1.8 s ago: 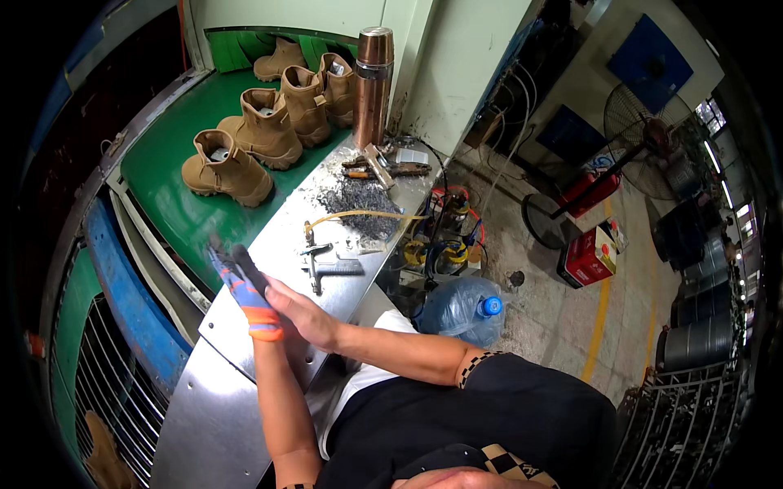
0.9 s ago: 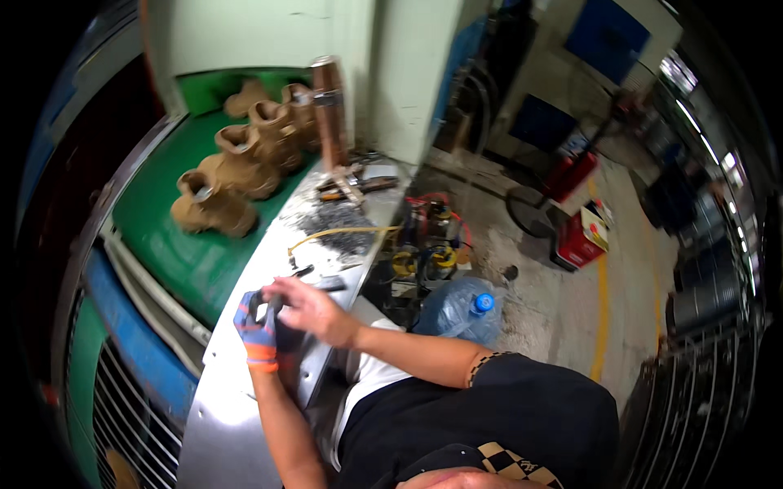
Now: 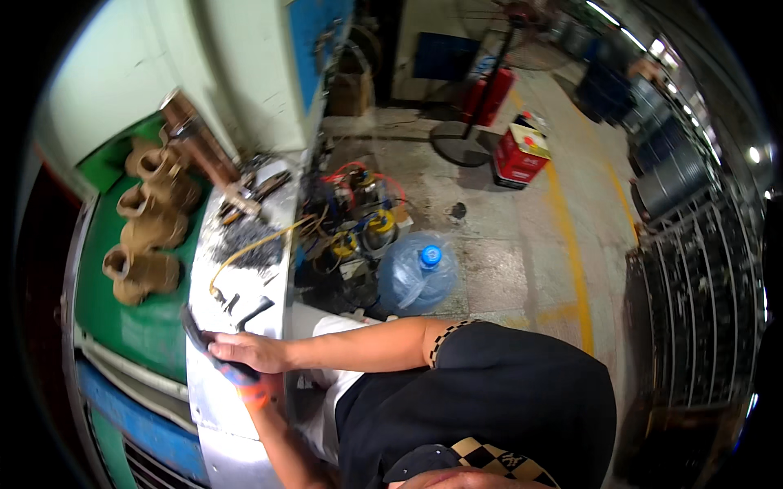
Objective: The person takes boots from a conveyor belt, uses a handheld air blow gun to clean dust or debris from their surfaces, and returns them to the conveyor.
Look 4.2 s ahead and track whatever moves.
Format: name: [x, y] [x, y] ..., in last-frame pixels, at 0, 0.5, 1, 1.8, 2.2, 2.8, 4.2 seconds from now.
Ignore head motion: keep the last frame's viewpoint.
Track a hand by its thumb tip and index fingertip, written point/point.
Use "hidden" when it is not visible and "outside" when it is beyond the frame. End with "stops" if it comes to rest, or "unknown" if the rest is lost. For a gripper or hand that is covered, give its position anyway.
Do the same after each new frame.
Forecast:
left hand: [208, 335]/[191, 323] [195, 348]/[177, 346] [197, 330]/[177, 331] [191, 343]/[185, 331] [213, 342]/[211, 342] [207, 416]/[200, 406] [256, 441]/[238, 434]
right hand: [215, 354]/[203, 330] outside outside [193, 334]/[191, 332] [218, 340]/[219, 335] [255, 322]/[241, 307] [268, 358]/[251, 347]

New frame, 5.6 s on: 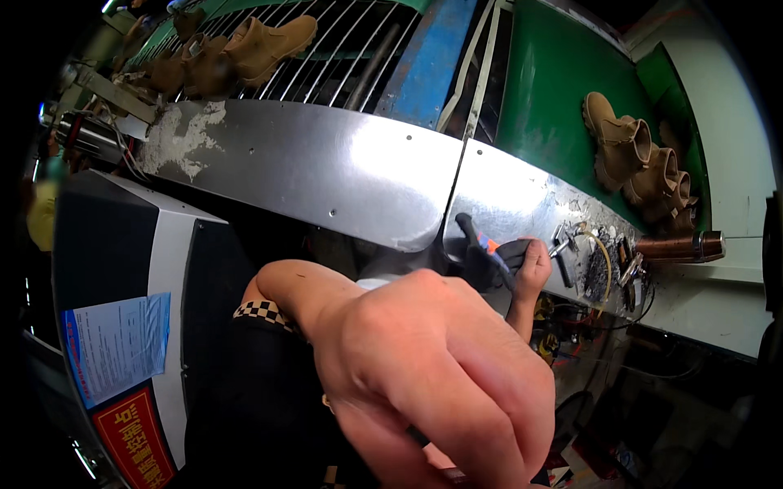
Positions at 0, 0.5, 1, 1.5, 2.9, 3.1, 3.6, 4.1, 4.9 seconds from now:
left hand: outside [464, 480]/[461, 467] [531, 365]/[498, 399] [421, 460]/[399, 465] [448, 233]/[460, 224] [454, 237]/[460, 225] [442, 164]/[463, 139] [491, 153]/[496, 162] [495, 164]/[508, 161]
right hand: [532, 240]/[518, 241] [531, 241]/[516, 241] [530, 242]/[516, 241] [540, 233]/[522, 230] [464, 240]/[472, 229] [462, 232]/[466, 221] [439, 209]/[441, 203] [469, 198]/[475, 192] [462, 213]/[473, 226]

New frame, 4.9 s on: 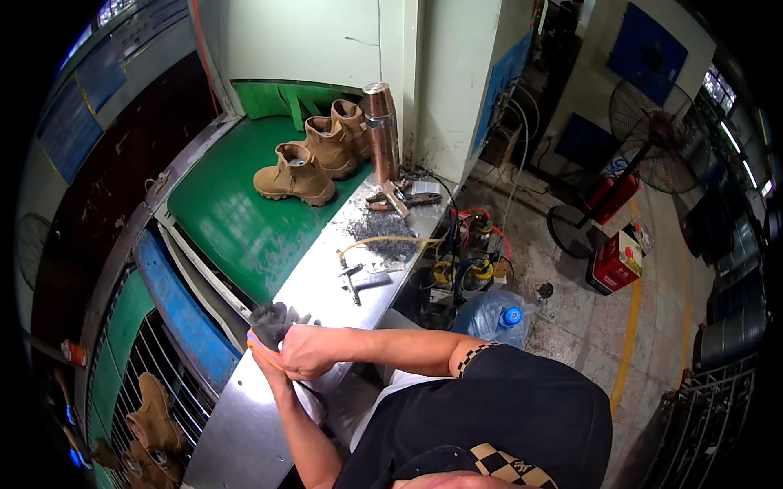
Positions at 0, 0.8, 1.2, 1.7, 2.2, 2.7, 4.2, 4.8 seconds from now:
tan suede boot: [153, 416] [153, 416] [153, 416] [153, 416] [153, 416] [153, 416] [152, 395] [232, 407]
left hand: [264, 330]/[267, 314] [237, 307]/[258, 285] [197, 308]/[194, 281] [175, 317]/[182, 271] [221, 255]/[209, 255] [231, 272]/[208, 275] [158, 397]/[146, 393] [277, 421]/[238, 389]
right hand: [292, 371]/[307, 363] [297, 388]/[307, 381] [301, 391]/[307, 386] [323, 402]/[324, 392] [257, 332]/[259, 318] [246, 308]/[238, 311] [335, 315]/[326, 308] [355, 343]/[348, 339]

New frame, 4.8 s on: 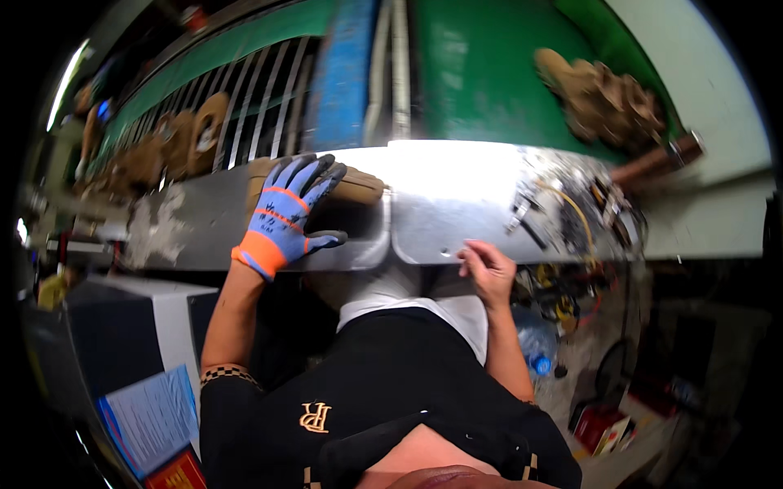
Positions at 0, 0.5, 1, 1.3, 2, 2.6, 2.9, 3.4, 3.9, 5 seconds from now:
metal air blow gun with yellow hose: [524, 216] [524, 216] [484, 232] [449, 179] [442, 226] [421, 257] [412, 245] [394, 246] [411, 248] [445, 291]
tan suede boot: [328, 186] [309, 211] [348, 214] [358, 205] [353, 190] [329, 203] [307, 208] [302, 225] [344, 208] [348, 214]
left hand: [339, 232]/[343, 171] [294, 182]/[260, 128] [337, 158]/[329, 97] [360, 150]/[359, 89] [335, 119]/[345, 78] [266, 121]/[283, 98] [234, 178]/[256, 170] [255, 269]/[268, 263] [342, 261]/[375, 279] [411, 220]/[450, 236]
right hand: [470, 252]/[469, 241] [529, 231]/[541, 204] [478, 254]/[476, 205] [437, 196]/[422, 142] [425, 232]/[431, 199] [413, 263]/[415, 238] [405, 250]/[406, 230] [388, 249]/[392, 223] [407, 256]/[401, 235] [436, 296]/[447, 266]

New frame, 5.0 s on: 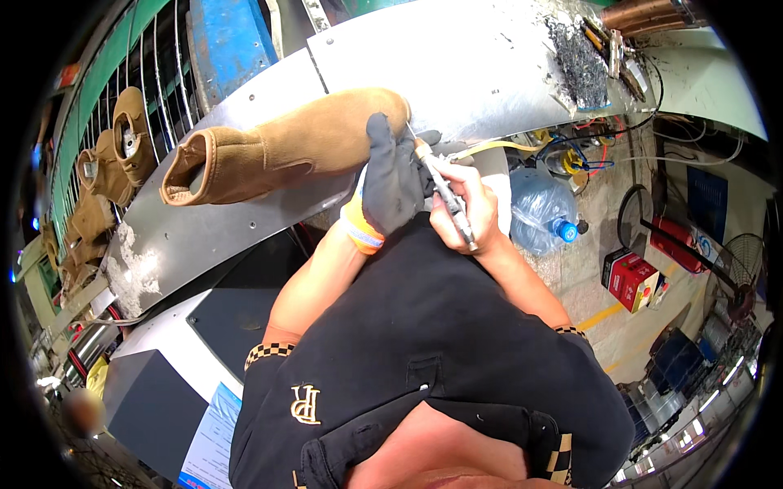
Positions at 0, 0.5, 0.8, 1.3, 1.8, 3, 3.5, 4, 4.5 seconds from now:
metal air blow gun with yellow hose: [445, 189] [559, 79] [540, 87] [549, 88] [566, 97] [599, 115] [463, 144] [401, 90] [404, 154]
tan suede boot: [289, 147] [286, 146] [323, 148] outside stops
tan suede boot: [132, 134] [132, 134] [132, 134] [132, 134] [144, 109] [273, 147] [305, 124] [286, 107] [263, 120]
left hand: [369, 119]/[428, 119] [183, 200]/[155, 152] [231, 141]/[232, 122] outside [148, 104]/[130, 116] [306, 143]/[236, 59] [252, 98]/[195, 11] [208, 58]/outside [152, 72]/[176, 31]
right hand: [436, 200]/[438, 160] [551, 86]/[549, 60] [534, 91]/[538, 67] [540, 88]/[550, 65] [561, 86]/[568, 64] [593, 114]/[601, 95] [444, 169]/[427, 96] [376, 112]/[359, 54] [389, 166]/[376, 130]

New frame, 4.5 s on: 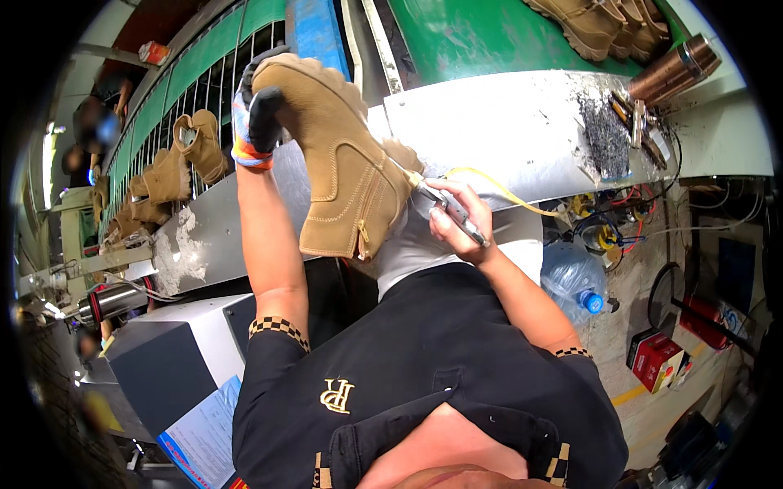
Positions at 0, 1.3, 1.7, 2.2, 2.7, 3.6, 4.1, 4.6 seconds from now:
metal air blow gun with yellow hose: [449, 205] [429, 191] [444, 206] [496, 237] [519, 230] [583, 156] [583, 160] [597, 176]
tan suede boot: [340, 159] [345, 201] [356, 183] [372, 171] [383, 185] [417, 178] outside [543, 0]
tan suede boot: [201, 145] [201, 145] [201, 145] [201, 145] [201, 145] [201, 145] [201, 145] [219, 138]
left hand: [269, 91]/[287, 65] [322, 268]/[353, 269] [355, 254]/[391, 262] [405, 219]/[454, 238] [454, 175]/[511, 208] [348, 173]/[358, 150] [552, 16]/[542, 7] [209, 121]/[196, 134]
right hand: [436, 213]/[430, 183] [418, 194]/[415, 171] [432, 210]/[422, 188] [482, 245]/[479, 220] [501, 234]/[505, 210] [576, 160]/[581, 140] [577, 158]/[584, 138] [594, 162]/[598, 140]

